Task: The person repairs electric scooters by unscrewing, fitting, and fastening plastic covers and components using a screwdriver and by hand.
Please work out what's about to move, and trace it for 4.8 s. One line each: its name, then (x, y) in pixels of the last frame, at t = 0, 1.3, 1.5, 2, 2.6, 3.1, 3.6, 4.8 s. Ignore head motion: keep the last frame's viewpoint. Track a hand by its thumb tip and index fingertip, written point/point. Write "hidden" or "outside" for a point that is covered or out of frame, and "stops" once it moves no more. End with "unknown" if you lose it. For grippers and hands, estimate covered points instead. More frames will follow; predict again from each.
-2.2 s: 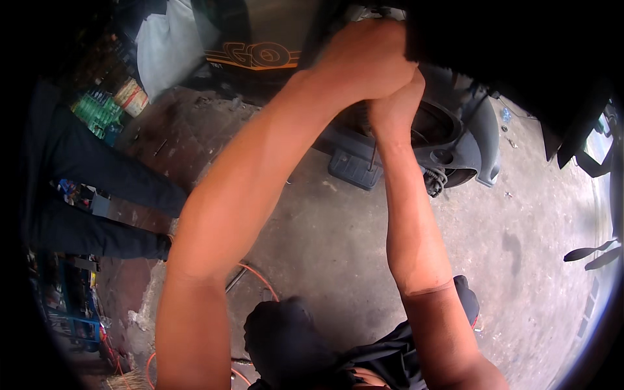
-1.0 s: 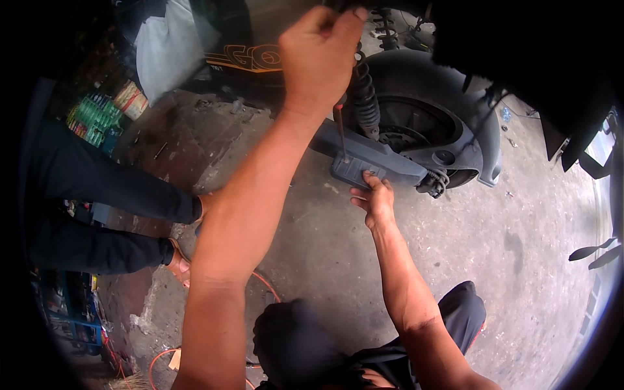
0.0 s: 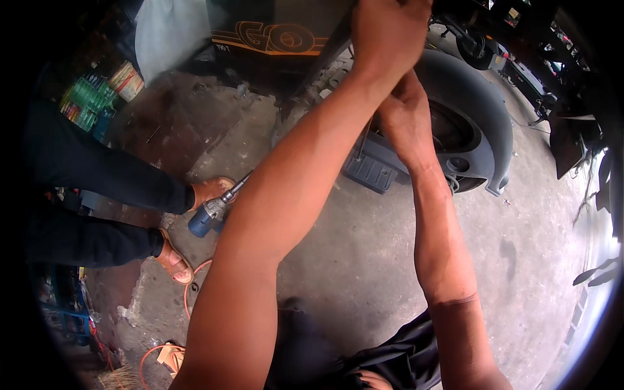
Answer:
long screwdriver with black and red handle: (369, 127) (397, 101) (389, 95) (393, 99) (391, 95) (394, 101) (388, 91) (375, 94)
left hand: outside/(417, 17) (478, 31)/(469, 52) (465, 19)/(456, 38) (475, 25)/(465, 44) (469, 20)/(456, 34) (481, 32)/(467, 48) (459, 18)/(448, 35) outside/(424, 14)
right hand: (371, 83)/(375, 63) (362, 143)/(358, 141) (358, 143)/(354, 142) (359, 141)/(354, 139) (358, 143)/(353, 140) (359, 142)/(355, 138) (354, 143)/(354, 137) (378, 135)/(372, 132)

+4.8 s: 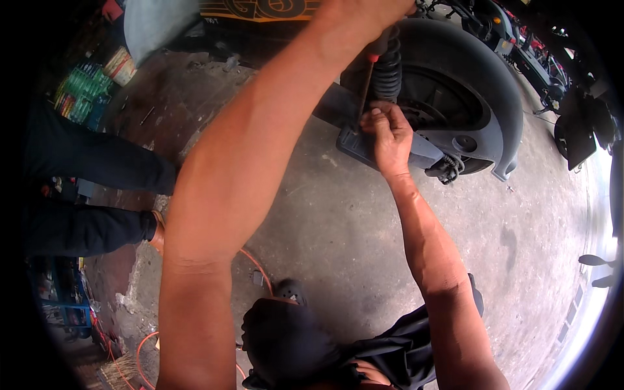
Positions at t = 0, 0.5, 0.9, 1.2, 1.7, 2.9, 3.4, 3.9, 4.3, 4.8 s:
long screwdriver with black and red handle: (373, 58) (378, 61) (379, 63) (387, 66) (376, 66) (287, 207) (321, 206) (319, 205) (305, 203) (348, 76)
left hand: outside outside outside outside outside (348, 145)/(335, 149) (354, 138)/(344, 147) (352, 139)/(345, 146) (347, 134)/(336, 143) outside
right hand: (377, 109)/(371, 106) (373, 111)/(366, 108) (371, 113)/(365, 110) (375, 111)/(369, 107) (386, 79)/(388, 48) (408, 161)/(399, 165) (441, 155)/(424, 152) (437, 155)/(413, 146) (429, 163)/(411, 156) (365, 142)/(361, 144)

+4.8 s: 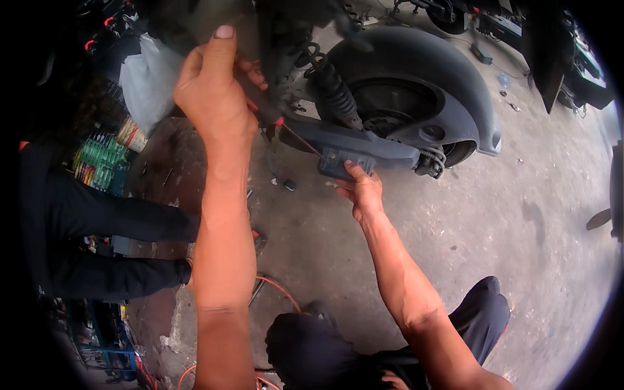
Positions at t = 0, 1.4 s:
long screwdriver with black and red handle: (278, 120) (321, 94)
left hand: (226, 28)/(234, 48) outside/(322, 18)

